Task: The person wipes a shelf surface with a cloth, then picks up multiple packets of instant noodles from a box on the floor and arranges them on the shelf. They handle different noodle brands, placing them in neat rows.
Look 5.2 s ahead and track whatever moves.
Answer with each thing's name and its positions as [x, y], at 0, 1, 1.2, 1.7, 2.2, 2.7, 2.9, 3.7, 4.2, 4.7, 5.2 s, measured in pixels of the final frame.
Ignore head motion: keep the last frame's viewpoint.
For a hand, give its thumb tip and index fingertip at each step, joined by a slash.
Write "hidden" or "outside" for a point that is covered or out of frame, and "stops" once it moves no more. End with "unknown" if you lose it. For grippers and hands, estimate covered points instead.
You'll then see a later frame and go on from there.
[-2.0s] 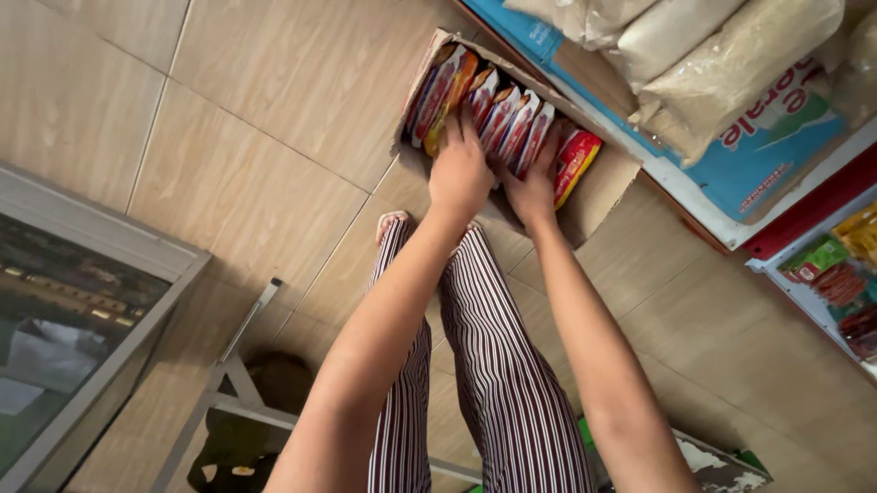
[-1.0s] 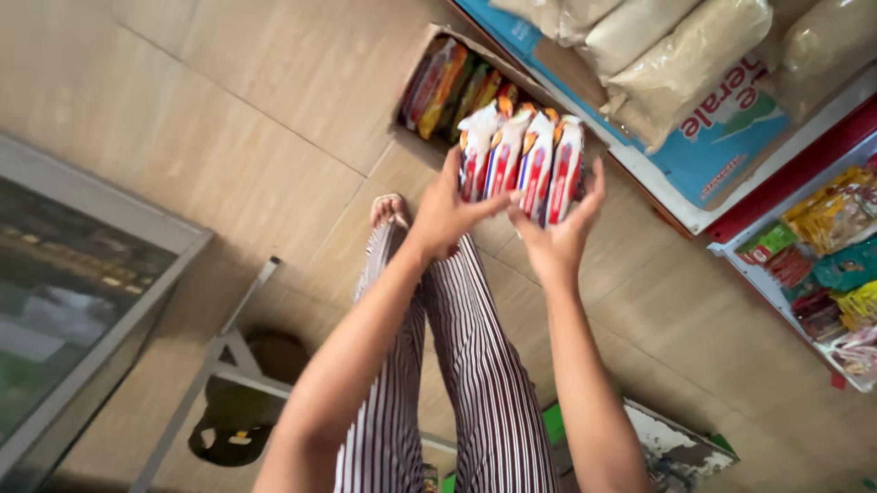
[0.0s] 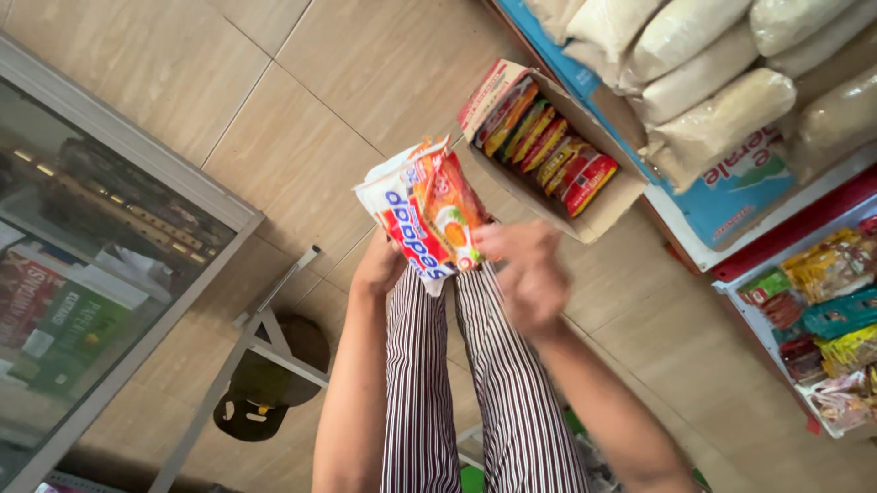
bunch of white Mie Sedaap noodle packets: [422, 212] [410, 226] [425, 253] [524, 382] outside hidden hidden hidden hidden hidden hidden
white and orange Mie Sedaap packet: [502, 110] [523, 139] [558, 191] outside hidden hidden hidden hidden hidden hidden hidden
left hand: [399, 242]/[418, 198] [381, 249]/[399, 204] [390, 290]/[412, 229] outside/[457, 348] outside unknown
right hand: [504, 256]/[498, 233] [528, 154]/[539, 145] [569, 226]/[576, 211] outside unknown

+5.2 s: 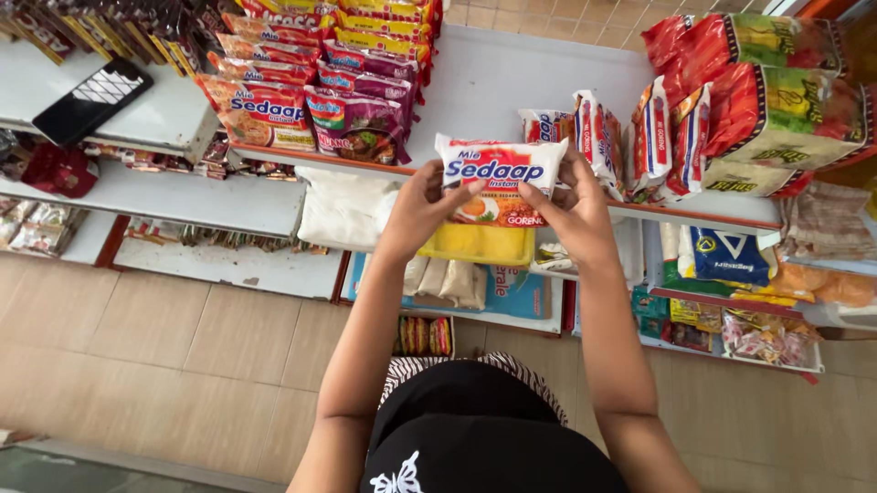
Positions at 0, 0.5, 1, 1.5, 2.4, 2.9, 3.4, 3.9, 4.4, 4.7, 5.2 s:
white and orange Mie Sedaap packet: [500, 181] [484, 173] [465, 61] outside [484, 8] stops
white and orange Mie Sedaap packet: [595, 144] [595, 144] [595, 144] [595, 144] [595, 144] [595, 144] [522, 136] [515, 210] [476, 188] [492, 171] [479, 77]
left hand: [475, 186]/[466, 167] [477, 193]/[460, 163] [464, 121]/[448, 76] [456, 128]/[457, 87] [471, 125]/[466, 84] [566, 169]/[518, 137] [515, 161]/[494, 115] [481, 182]/[494, 163] [425, 155]/[445, 159] [452, 133]/[458, 149] [446, 122]/[431, 77]
right hand: [524, 187]/[544, 144] [502, 191]/[503, 139] [486, 80]/[482, 40] [494, 6]/outside [592, 133]/[611, 97] [612, 195]/[618, 172] [612, 204]/[627, 176] [557, 202]/[562, 175] [573, 165]/[581, 151] [497, 197]/[512, 139] [490, 93]/[490, 43]

